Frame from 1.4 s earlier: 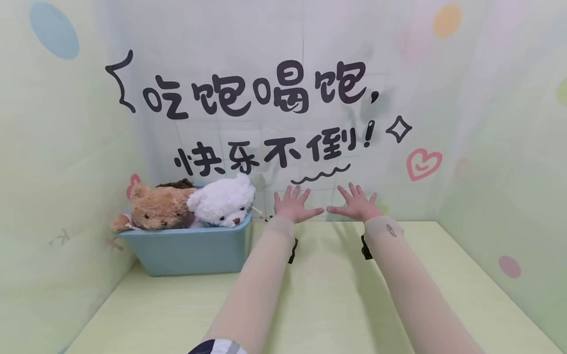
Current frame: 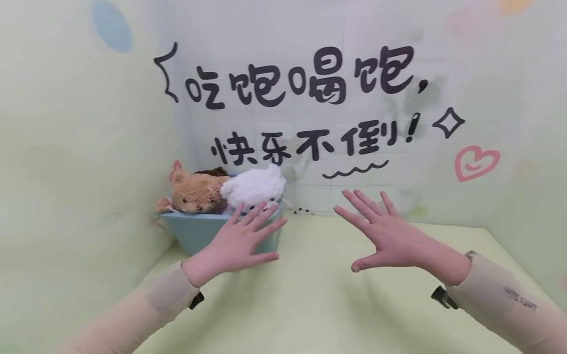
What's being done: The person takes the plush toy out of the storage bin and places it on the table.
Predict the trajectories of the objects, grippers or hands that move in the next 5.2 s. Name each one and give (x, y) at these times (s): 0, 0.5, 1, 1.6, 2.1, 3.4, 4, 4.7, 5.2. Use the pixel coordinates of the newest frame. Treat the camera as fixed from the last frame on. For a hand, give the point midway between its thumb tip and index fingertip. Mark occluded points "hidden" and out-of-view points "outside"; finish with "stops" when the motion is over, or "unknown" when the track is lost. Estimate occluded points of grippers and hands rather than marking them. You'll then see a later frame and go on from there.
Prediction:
white teddy bear in blue hoodie: (253, 194) (253, 194) (253, 194) (253, 194) (249, 198) (255, 190) (256, 167) (279, 141) (330, 138)
left hand: (274, 238) (225, 234) (221, 230) (223, 225) (229, 225) (230, 225) (231, 224) (233, 221) (234, 220)

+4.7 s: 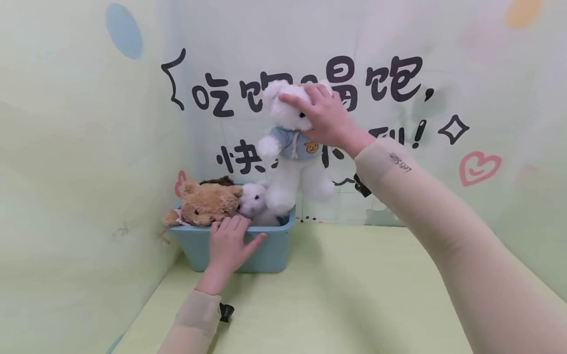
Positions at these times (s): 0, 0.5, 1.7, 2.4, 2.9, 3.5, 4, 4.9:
white teddy bear in blue hoodie: (297, 148) (349, 144) (406, 192) (396, 223) (396, 221) (382, 227) stops
left hand: (249, 230) (250, 229) (249, 230) (249, 231) (249, 230) (245, 232) (240, 234) (237, 228)
right hand: (284, 115) (334, 114) (388, 168) (381, 206) (380, 202) (386, 197) (332, 180) (218, 199)

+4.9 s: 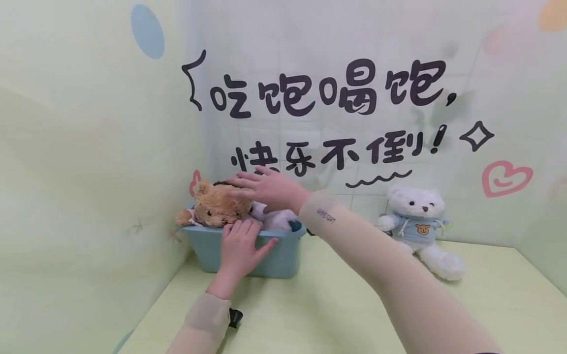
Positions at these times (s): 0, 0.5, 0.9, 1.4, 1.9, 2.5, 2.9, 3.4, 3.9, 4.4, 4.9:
tan teddy bear in pink hoodie: (219, 208) (215, 209) (218, 210) (219, 207) (224, 206) (236, 189) (270, 173) (265, 188) (265, 183) (286, 155) (326, 150)
right hand: (239, 204) (215, 205) (224, 205) (223, 205) (225, 191) (239, 163) (268, 148) (258, 162) (253, 152) (278, 122) (317, 115)

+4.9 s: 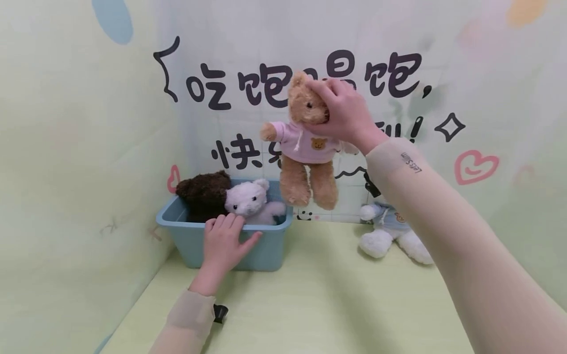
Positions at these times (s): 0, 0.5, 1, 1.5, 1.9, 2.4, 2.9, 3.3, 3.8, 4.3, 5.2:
tan teddy bear in pink hoodie: (307, 143) (337, 164) (336, 191) (333, 205) (333, 215) (328, 216) stops
left hand: (243, 230) (244, 230) (243, 233) (243, 233) (243, 233) (243, 233) (243, 232) (244, 232) (243, 233) (245, 242) (242, 239)
right hand: (298, 107) (325, 130) (319, 160) (316, 176) (315, 185) (308, 189) (310, 195) (310, 194) (311, 193) (308, 186) (237, 192)

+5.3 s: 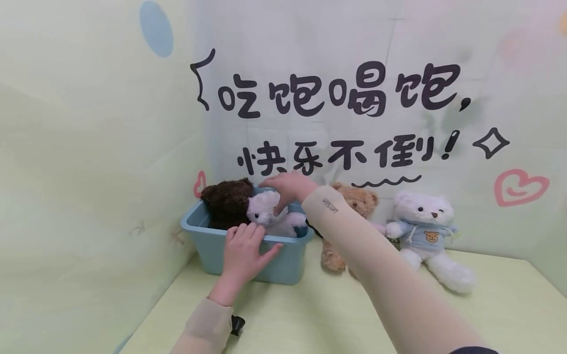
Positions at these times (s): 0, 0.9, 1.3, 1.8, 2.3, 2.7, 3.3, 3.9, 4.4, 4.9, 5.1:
plain pinkish-white teddy bear: (274, 216) (274, 218) (273, 217) (279, 214) (279, 196) (295, 176) (296, 173) (293, 178) (299, 160) (327, 135) (343, 135)
right hand: (258, 200) (263, 211) (262, 213) (267, 203) (280, 168) (295, 147) (296, 145) (288, 157) (301, 135) (338, 108) (353, 105)

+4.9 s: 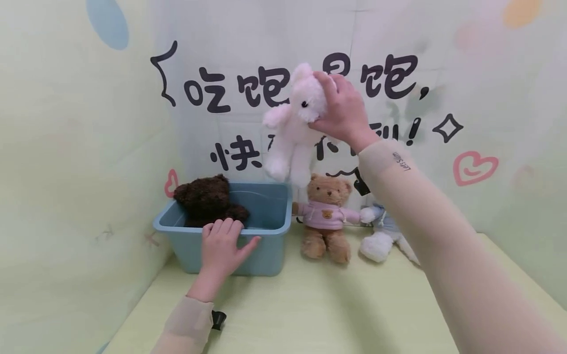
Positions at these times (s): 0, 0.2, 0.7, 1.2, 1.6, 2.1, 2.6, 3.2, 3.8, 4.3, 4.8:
plain pinkish-white teddy bear: (295, 126) (310, 126) (361, 136) (391, 169) (405, 190) (422, 208) (429, 227) (433, 260) (432, 279) stops
right hand: (305, 99) (319, 96) (368, 102) (392, 131) (402, 152) (415, 170) (415, 188) (412, 218) (405, 240) (397, 225) (400, 232)

